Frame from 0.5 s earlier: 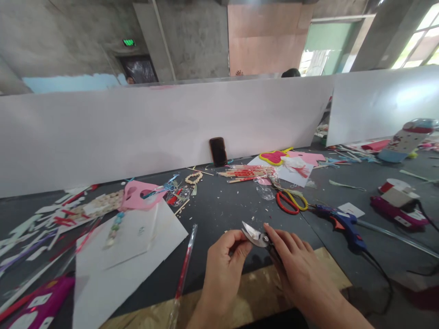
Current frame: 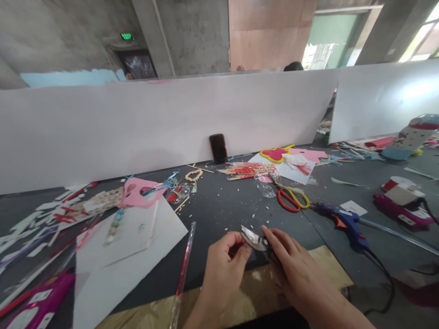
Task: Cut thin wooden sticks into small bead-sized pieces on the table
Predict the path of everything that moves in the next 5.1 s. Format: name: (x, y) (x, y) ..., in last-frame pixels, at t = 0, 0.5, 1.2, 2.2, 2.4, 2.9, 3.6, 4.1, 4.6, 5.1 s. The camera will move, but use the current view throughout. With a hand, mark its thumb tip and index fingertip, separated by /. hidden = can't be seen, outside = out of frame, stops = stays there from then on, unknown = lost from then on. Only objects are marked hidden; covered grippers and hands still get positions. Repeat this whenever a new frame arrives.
right hand: (284, 261)/(263, 228) (285, 256)/(262, 227) (280, 255)/(261, 225) (284, 256)/(265, 226) (283, 259)/(264, 226) (281, 257)/(262, 227) (282, 260)/(261, 227) (286, 263)/(260, 229) (286, 268)/(260, 234) (281, 272)/(255, 241)

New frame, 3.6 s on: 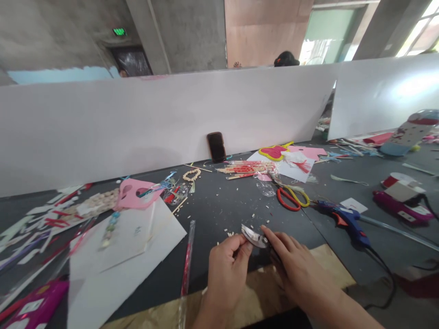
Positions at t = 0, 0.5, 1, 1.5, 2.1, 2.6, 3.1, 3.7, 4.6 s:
pruning shears: (263, 242) (264, 243) (263, 244) (267, 251) (264, 241) (264, 244) (267, 249) (267, 253) (268, 233)
left hand: (249, 240)/(257, 241) (251, 240)/(259, 244) (249, 240)/(257, 247) (248, 238)/(254, 251) (251, 240)/(259, 241) (251, 242)/(258, 244) (251, 241)/(255, 252) (251, 241)/(255, 253) (243, 238)/(246, 238)
right hand: (284, 261)/(261, 227) (287, 263)/(260, 229) (288, 269)/(260, 234) (283, 274)/(256, 242) (283, 261)/(262, 229) (290, 269)/(261, 233) (285, 270)/(258, 238) (278, 279)/(257, 245) (297, 247)/(270, 222)

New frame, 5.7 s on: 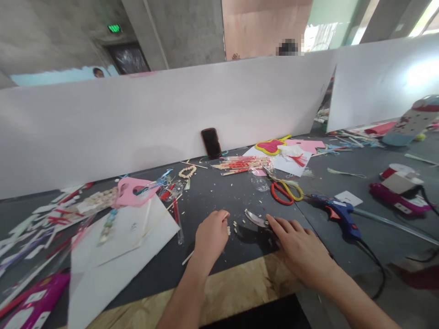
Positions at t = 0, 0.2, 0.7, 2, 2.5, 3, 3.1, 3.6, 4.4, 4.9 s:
pruning shears: (265, 226) (269, 220) (255, 231) (254, 242) (254, 242) (255, 246) (254, 246) (255, 241) (253, 244) (253, 240)
thin wooden stick: (189, 258) (198, 252) (229, 232) hidden hidden hidden hidden hidden hidden hidden
left hand: (224, 220)/(230, 217) (216, 216)/(220, 208) (232, 230)/(236, 235) (239, 243)/(246, 243) (239, 241)/(245, 246) (241, 244)/(248, 254) (241, 244)/(248, 251) (238, 241)/(245, 243) (237, 241)/(247, 250) (238, 242)/(244, 245)
right hand: (287, 237)/(267, 216) (284, 233)/(269, 211) (275, 250)/(254, 220) (279, 262)/(255, 227) (274, 258)/(254, 223) (274, 261)/(252, 226) (277, 265)/(252, 227) (276, 259)/(254, 224) (277, 262)/(252, 225) (275, 255)/(252, 225)

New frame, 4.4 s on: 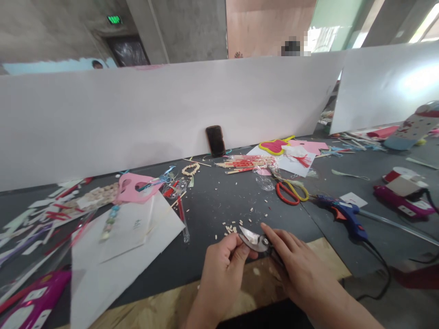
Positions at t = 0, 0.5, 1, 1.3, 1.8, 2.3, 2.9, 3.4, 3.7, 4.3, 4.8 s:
pruning shears: (262, 243) (262, 239) (263, 239) (262, 240) (261, 241) (261, 242) (266, 247) (265, 246) (260, 232) (256, 233) (262, 235)
left hand: (249, 240)/(258, 250) (249, 241)/(254, 244) (248, 235)/(255, 241) (248, 235)/(256, 246) (248, 238)/(255, 248) (246, 235)/(251, 247) (245, 234)/(251, 246) (246, 234)/(251, 247) (243, 233)/(252, 237) (239, 233)/(247, 243) (244, 231)/(249, 236)
right hand: (286, 262)/(262, 225) (283, 255)/(261, 225) (282, 254)/(262, 221) (281, 255)/(261, 222) (284, 259)/(259, 226) (282, 266)/(255, 231) (275, 267)/(252, 234) (276, 265)/(252, 233) (285, 253)/(259, 219) (283, 249)/(257, 220) (276, 248)/(258, 223)

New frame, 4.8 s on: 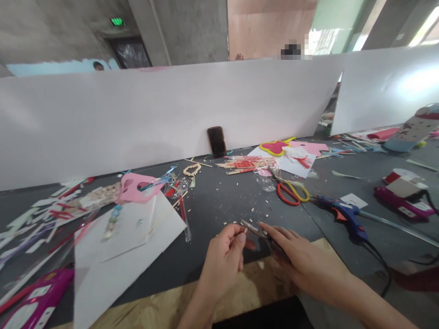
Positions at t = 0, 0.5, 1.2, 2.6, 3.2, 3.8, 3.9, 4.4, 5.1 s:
pruning shears: (263, 235) (264, 238) (266, 251) (276, 228) (298, 201) (259, 239) (259, 239) (258, 243) (262, 237)
thin wooden stick: hidden hidden hidden (197, 258) hidden hidden hidden hidden (233, 229)
left hand: (245, 230)/(251, 236) (248, 231)/(257, 235) (246, 234)/(251, 246) (235, 225)/(239, 226) (227, 225)/(235, 221) (240, 233)/(240, 238) (243, 235)/(243, 240) (244, 240)/(245, 244) (235, 231)/(238, 231)
right hand: (278, 248)/(260, 223) (280, 252)/(261, 226) (277, 269)/(256, 239) (298, 241)/(278, 220) (295, 219)/(289, 200) (282, 251)/(259, 220) (286, 253)/(260, 220) (285, 261)/(257, 226) (272, 247)/(262, 220)

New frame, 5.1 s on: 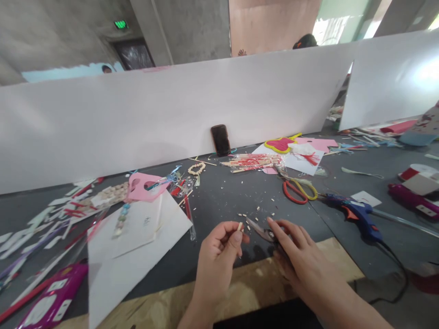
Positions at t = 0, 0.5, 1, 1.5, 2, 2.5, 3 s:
left hand: (241, 230)/(244, 230) (242, 230)/(245, 231) (251, 236)/(253, 243) (254, 238)/(258, 248) (254, 240)/(260, 249) (255, 239)/(260, 243) (257, 242)/(264, 250)
right hand: (280, 247)/(268, 218) (280, 246)/(269, 219) (284, 249)/(264, 222) (287, 251)/(264, 224) (285, 255)/(262, 227) (292, 259)/(263, 224) (291, 263)/(263, 228)

